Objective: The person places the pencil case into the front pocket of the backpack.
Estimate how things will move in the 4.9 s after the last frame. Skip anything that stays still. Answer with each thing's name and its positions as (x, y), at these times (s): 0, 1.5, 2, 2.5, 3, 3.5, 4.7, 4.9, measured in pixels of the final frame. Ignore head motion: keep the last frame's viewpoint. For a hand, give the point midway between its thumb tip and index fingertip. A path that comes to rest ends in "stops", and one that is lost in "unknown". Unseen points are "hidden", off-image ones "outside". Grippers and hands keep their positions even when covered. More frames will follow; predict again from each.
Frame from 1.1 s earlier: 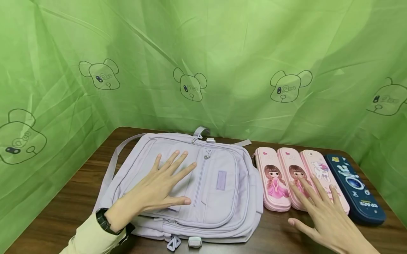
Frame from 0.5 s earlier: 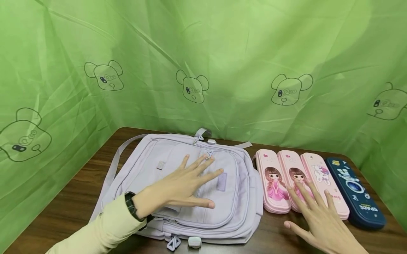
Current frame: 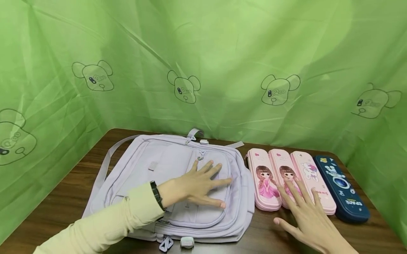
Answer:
pink princess pencil case: (264, 179) (264, 179) (264, 179) (261, 176) (275, 174) (256, 185) (200, 191) (196, 189)
left hand: (229, 193) (161, 173) (151, 176) (150, 173) (151, 173) (143, 167) stops
right hand: (276, 205) (266, 200) (259, 194) (260, 187) (288, 176) (267, 201) (203, 218) (197, 216)

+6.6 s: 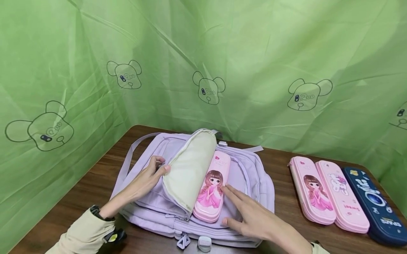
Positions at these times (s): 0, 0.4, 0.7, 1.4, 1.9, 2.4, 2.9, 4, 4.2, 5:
pink princess pencil case: (212, 186) (215, 185) (226, 186) (228, 181) (254, 177) (241, 185) (212, 193) (212, 198) stops
pink princess pencil case: (313, 190) (313, 190) (313, 190) (313, 190) (313, 190) (313, 190) (313, 190) (313, 190) (313, 190) (298, 184)
right hand: (221, 203) (212, 200) (229, 201) (229, 192) (278, 184) (269, 192) (231, 199) (254, 194) (293, 185) (297, 197)

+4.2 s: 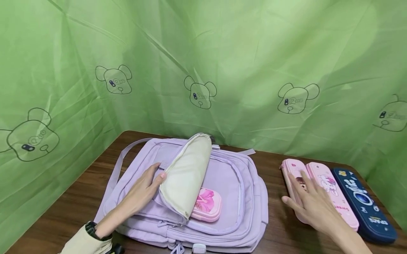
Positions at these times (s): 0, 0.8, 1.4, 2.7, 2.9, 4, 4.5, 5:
pink princess pencil case: (300, 186) (290, 188) (279, 179) (234, 181) (226, 179) (215, 180) (215, 180) (210, 178)
right hand: (285, 187) (290, 199) (293, 190) (262, 185) (256, 183) (234, 185) (231, 186) (222, 184)

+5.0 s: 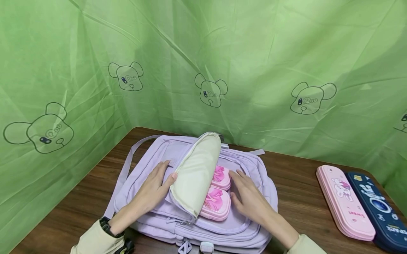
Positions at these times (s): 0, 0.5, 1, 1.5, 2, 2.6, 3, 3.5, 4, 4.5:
pink bunny pencil case: (345, 202) (345, 202) (345, 202) (345, 202) (345, 202) (345, 202) (346, 202) (348, 203) (349, 203) (365, 185)
right hand: (231, 184) (232, 183) (254, 176) (327, 187) (343, 201) (338, 207) (335, 208) (335, 207) (336, 207) (360, 197)

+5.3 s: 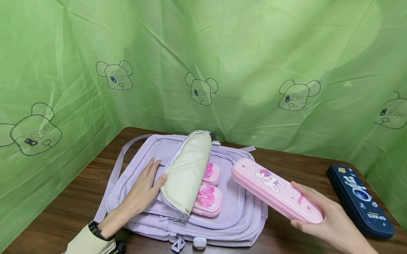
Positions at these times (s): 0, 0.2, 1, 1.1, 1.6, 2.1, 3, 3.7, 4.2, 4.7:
pink bunny pencil case: (277, 190) (267, 192) (247, 193) (247, 193) (241, 193) (237, 196) (229, 193) (226, 191) (229, 192) (236, 193)
right hand: (293, 203) (283, 205) (265, 207) (265, 208) (259, 209) (254, 211) (245, 207) (242, 203) (248, 201) (259, 203)

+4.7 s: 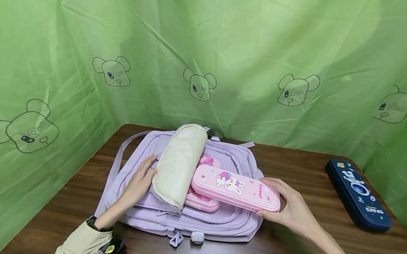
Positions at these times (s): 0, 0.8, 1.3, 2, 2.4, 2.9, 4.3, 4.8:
pink bunny pencil case: (235, 188) (246, 180) (237, 179) (237, 180) (237, 179) (238, 179) (241, 175) (248, 172)
right hand: (258, 199) (270, 186) (262, 189) (259, 191) (260, 188) (260, 189) (272, 181) (278, 178)

